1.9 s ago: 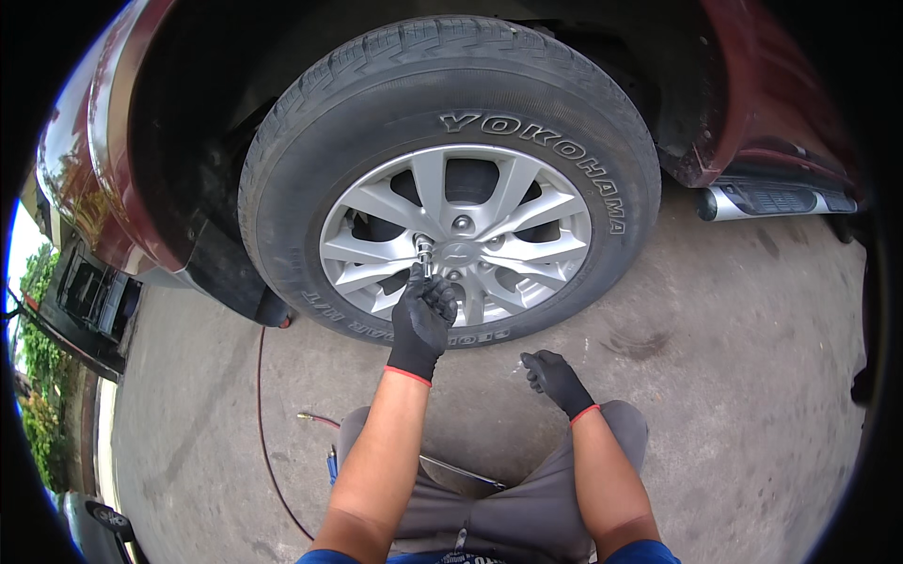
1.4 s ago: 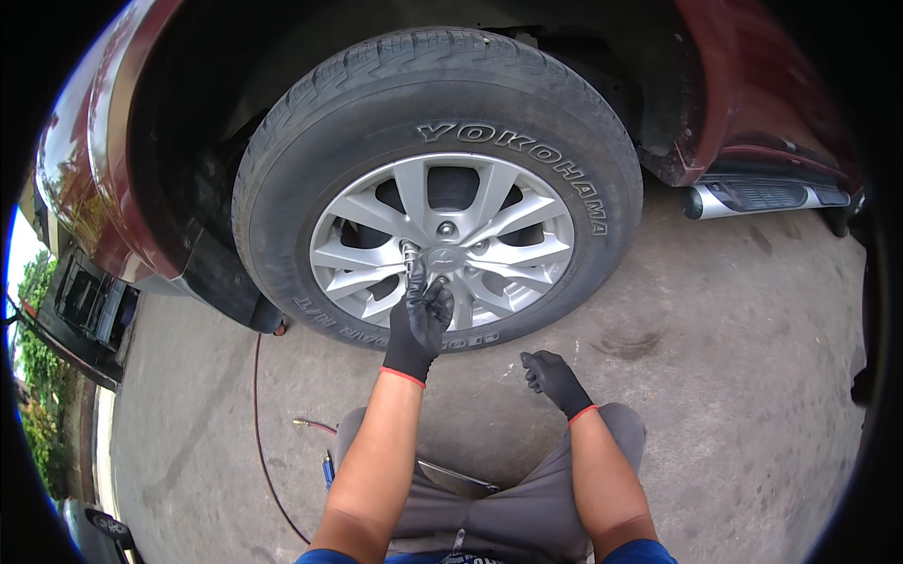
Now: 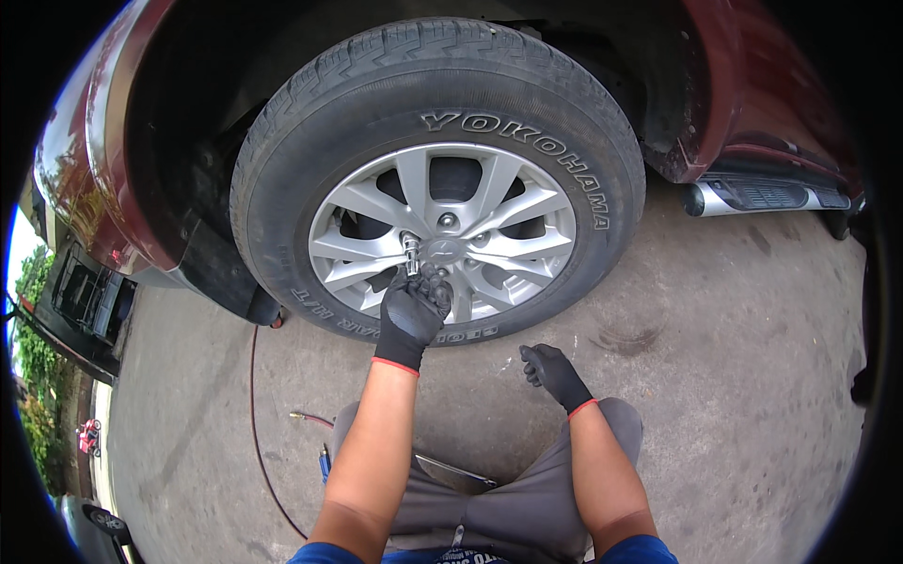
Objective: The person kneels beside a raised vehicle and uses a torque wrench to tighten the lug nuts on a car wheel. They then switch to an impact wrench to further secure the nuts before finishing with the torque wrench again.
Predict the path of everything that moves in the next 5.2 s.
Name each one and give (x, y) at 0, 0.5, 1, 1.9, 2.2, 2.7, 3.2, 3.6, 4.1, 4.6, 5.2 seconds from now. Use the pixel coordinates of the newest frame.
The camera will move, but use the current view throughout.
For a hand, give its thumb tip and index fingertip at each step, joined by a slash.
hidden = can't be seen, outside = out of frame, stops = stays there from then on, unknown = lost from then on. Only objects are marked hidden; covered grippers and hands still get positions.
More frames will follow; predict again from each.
chrome lug nut socket: (412, 254) (409, 254) (407, 253) (411, 252) (411, 252) (411, 252) (389, 249) (387, 251) (398, 250) stops
left hand: (389, 260)/(421, 267) (400, 266)/(411, 267) (391, 269)/(402, 266) (405, 256)/(424, 268) (414, 256)/(436, 271) (418, 256)/(427, 274) (386, 268)/(391, 256) (386, 264)/(397, 260) (383, 266)/(402, 262) (382, 265)/(403, 257) (391, 268)/(408, 262)
right hand: (524, 348)/(526, 364) (518, 350)/(521, 365) (512, 353)/(517, 367) (522, 352)/(523, 367) (515, 349)/(517, 364) (512, 351)/(515, 367) (497, 351)/(506, 362) (495, 352)/(507, 359) (495, 353)/(506, 364) stops

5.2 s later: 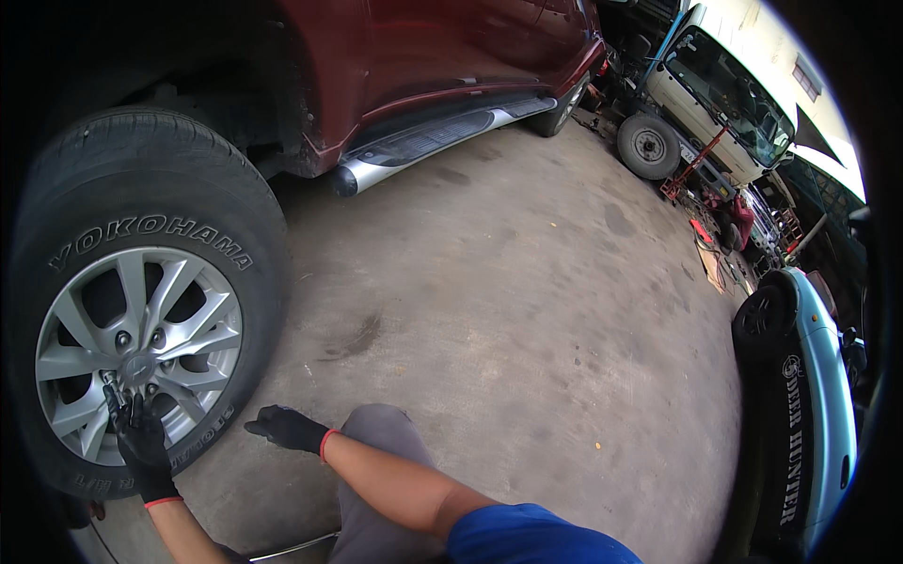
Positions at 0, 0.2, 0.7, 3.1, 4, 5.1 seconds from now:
long chrome wrench handle: (286, 550) (286, 550) (286, 550) (208, 514) (181, 443) (132, 359)
right hand: (247, 427)/(264, 429) (247, 426)/(264, 432) (255, 422)/(268, 431) (242, 494)/(236, 477) (195, 441)/(193, 419) (165, 372)/(157, 346)

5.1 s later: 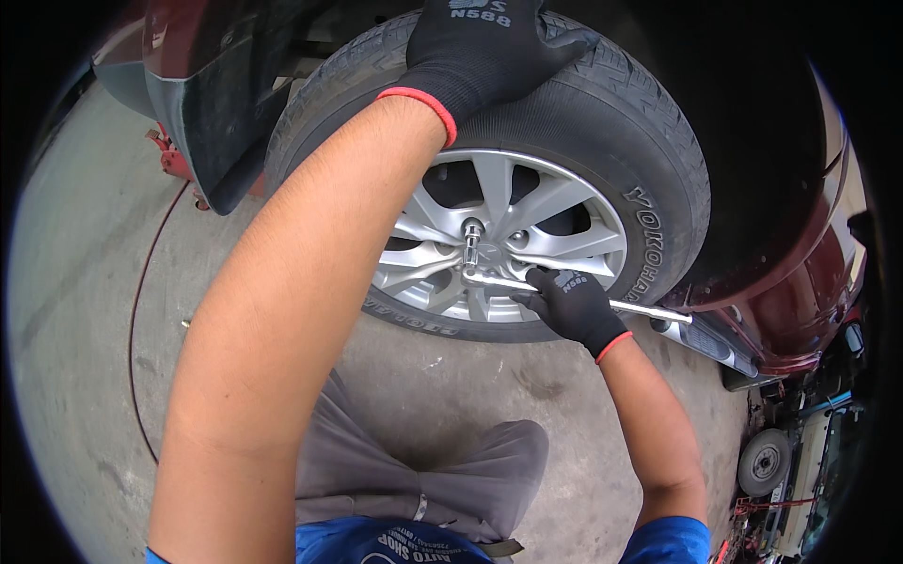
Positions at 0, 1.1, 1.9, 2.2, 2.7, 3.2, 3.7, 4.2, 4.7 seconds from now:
chrome lug nut socket: (471, 243) (457, 254) (454, 277) (458, 283) (460, 276) (457, 282) (424, 287) (445, 284) (449, 310)
long chrome wrench handle: (578, 296) (547, 315) (544, 344) (572, 328) (590, 274) (559, 322) (460, 358) (447, 325) (518, 368)
left hand: (584, 37)/(532, 2) (562, 30)/(508, 23) (535, 32)/(483, 10) (539, 28)/(486, 6) (538, 25)/(485, 6) (534, 23)/(486, 11) (534, 5)/(492, 3) (532, 12)/(488, 10) (527, 21)/(478, 8)
right hand: (522, 295)/(532, 274) (589, 319)/(596, 325) (447, 325)/(463, 304) (447, 330)/(463, 320) (453, 310)/(461, 307) (473, 322)/(491, 308) (488, 390)/(493, 383) (429, 321)/(433, 316) (436, 360)/(450, 339)

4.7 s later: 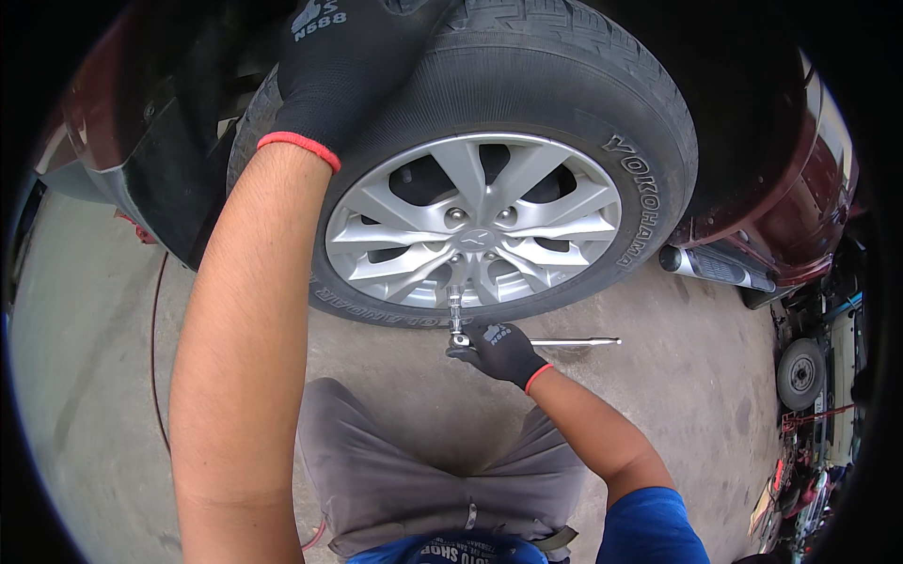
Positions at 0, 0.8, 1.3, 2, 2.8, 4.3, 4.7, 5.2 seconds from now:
chrome lug nut socket: (456, 303) (459, 284) (460, 272) (421, 342) (456, 275) (460, 281) (457, 265) (461, 271)
long chrome wrench handle: (539, 343) (542, 159) (516, 314) (508, 360) (580, 211) (580, 309) (588, 203) (545, 302)
right hand: (455, 356)/(464, 331) (466, 295)/(468, 290) (459, 315)/(465, 292) (467, 373)/(482, 364) (483, 294)/(508, 279) (474, 328)/(496, 318) (462, 301)/(473, 277) (480, 313)/(491, 298)

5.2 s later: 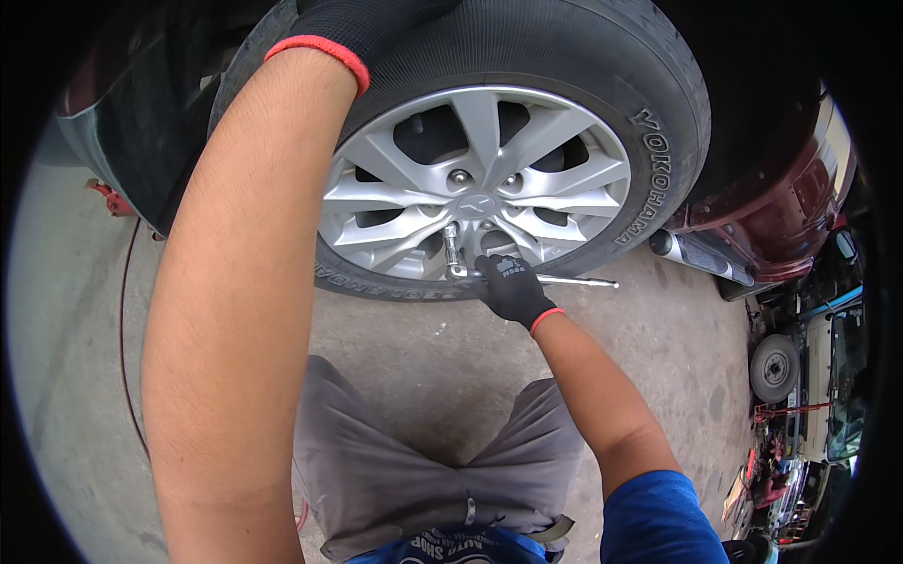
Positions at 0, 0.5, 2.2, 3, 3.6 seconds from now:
chrome lug nut socket: (451, 241) (436, 256) (441, 249) (453, 239) (454, 243)
long chrome wrench handle: (539, 278) (459, 303) (454, 288) (600, 212) (565, 260)
right hand: (470, 287)/(482, 271) (438, 309)/(449, 307) (433, 293)/(438, 291) (454, 283)/(469, 269) (453, 285)/(472, 263)

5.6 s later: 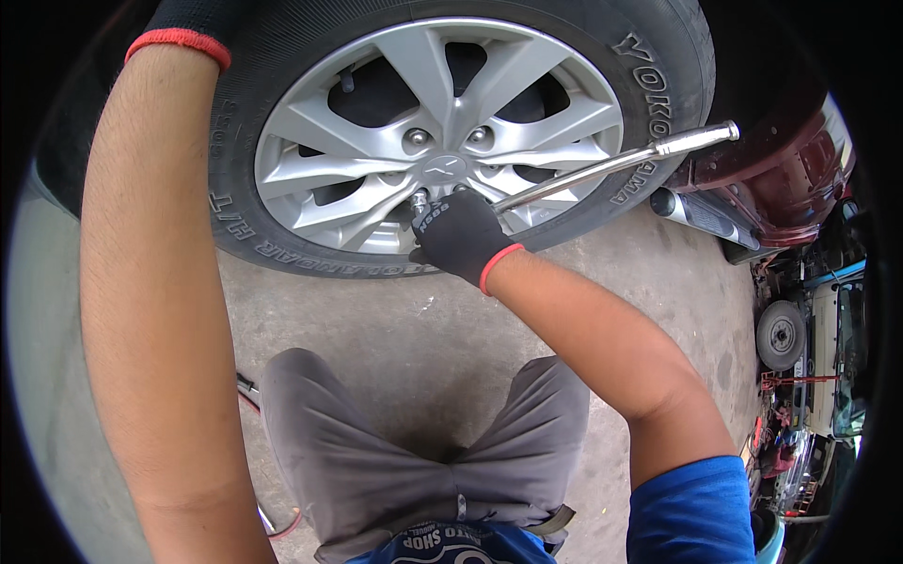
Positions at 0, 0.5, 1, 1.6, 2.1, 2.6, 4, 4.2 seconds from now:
chrome lug nut socket: (420, 204) (413, 217) (420, 218) (420, 215) (420, 213) (416, 218) (405, 207) (385, 203)
long chrome wrench handle: (581, 175) (422, 260) (554, 264) (531, 82) (428, 253) (539, 268) (449, 263) (439, 260)
right hand: (414, 255)/(435, 221) (395, 248)/(409, 251) (408, 274)/(436, 262) (421, 238)/(424, 231) (403, 246)/(415, 241) (407, 275)/(433, 254) (442, 274)/(456, 254) (466, 272)/(467, 270)

